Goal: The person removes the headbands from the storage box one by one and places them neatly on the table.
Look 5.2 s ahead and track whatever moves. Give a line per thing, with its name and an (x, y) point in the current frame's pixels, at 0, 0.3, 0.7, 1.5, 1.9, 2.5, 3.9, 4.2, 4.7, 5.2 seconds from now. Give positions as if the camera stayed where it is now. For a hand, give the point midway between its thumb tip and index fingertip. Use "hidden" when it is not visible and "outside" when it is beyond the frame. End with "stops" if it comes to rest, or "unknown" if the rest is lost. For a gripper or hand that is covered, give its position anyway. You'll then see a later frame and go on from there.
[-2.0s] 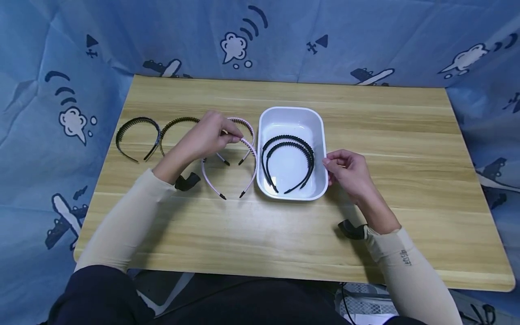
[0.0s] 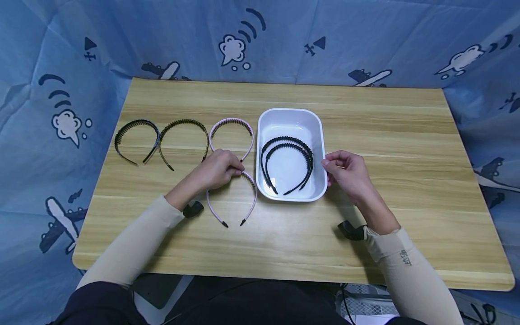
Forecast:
left hand: (251, 172) (252, 172) (252, 173) (252, 174) (253, 172) (256, 156) (292, 134) (302, 132) (318, 128) (331, 125)

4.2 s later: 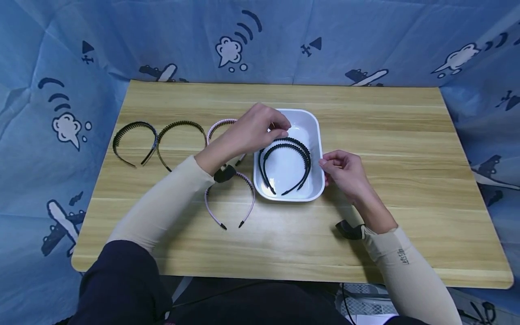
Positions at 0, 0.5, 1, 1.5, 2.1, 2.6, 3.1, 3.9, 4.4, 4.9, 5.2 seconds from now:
left hand: (298, 132) (313, 128) (326, 125) (325, 123) (322, 124) (316, 130) (312, 137) (308, 143) (308, 143) (309, 140) (310, 138)

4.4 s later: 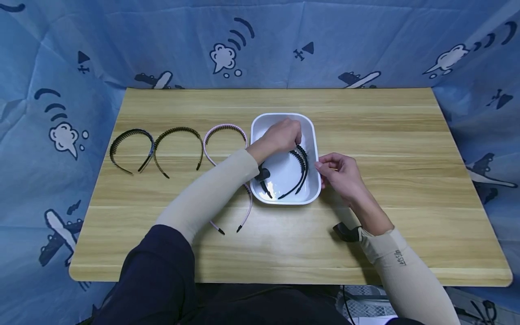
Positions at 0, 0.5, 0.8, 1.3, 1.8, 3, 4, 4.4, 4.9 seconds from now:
wide dark toothed headband: (282, 165) (283, 163) (283, 162) (283, 159) (283, 157) (258, 153) (232, 159) (219, 164) (206, 171)
left hand: (303, 145) (304, 142) (305, 141) (304, 137) (305, 134) (283, 129) (256, 136) (242, 140) (228, 149)

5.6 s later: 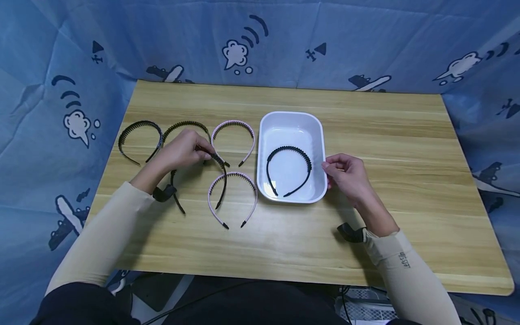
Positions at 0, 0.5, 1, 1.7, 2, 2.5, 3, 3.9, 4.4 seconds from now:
wide dark toothed headband: (198, 175) (188, 184) (185, 189) stops
left hand: (222, 155) (211, 162) (206, 167) (204, 171) (204, 170) (204, 170) (204, 169) (205, 167) (211, 160)

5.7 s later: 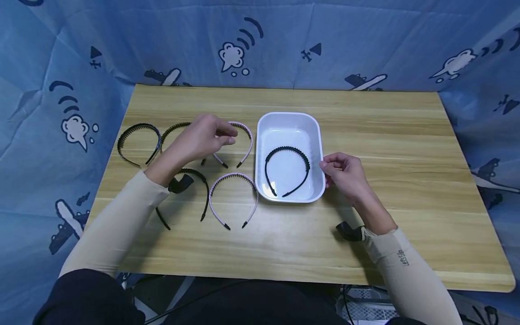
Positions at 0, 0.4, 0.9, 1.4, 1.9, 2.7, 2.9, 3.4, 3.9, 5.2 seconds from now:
left hand: (245, 138) (265, 133) (292, 135) (311, 139) (320, 139) (320, 146) (317, 148) (311, 152) (312, 155) (312, 147)

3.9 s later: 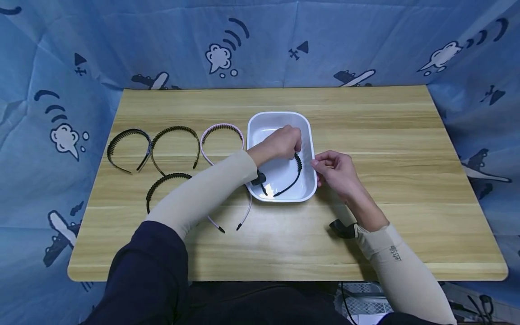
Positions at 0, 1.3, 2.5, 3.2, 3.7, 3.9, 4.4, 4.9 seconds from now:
black wavy toothed headband: (279, 169) (282, 165) (266, 156) (238, 153) (221, 156) (212, 157) (193, 161) (174, 164)
left hand: (303, 154) (302, 146) (289, 136) (261, 133) (243, 135) (234, 136) (213, 140) (193, 142)

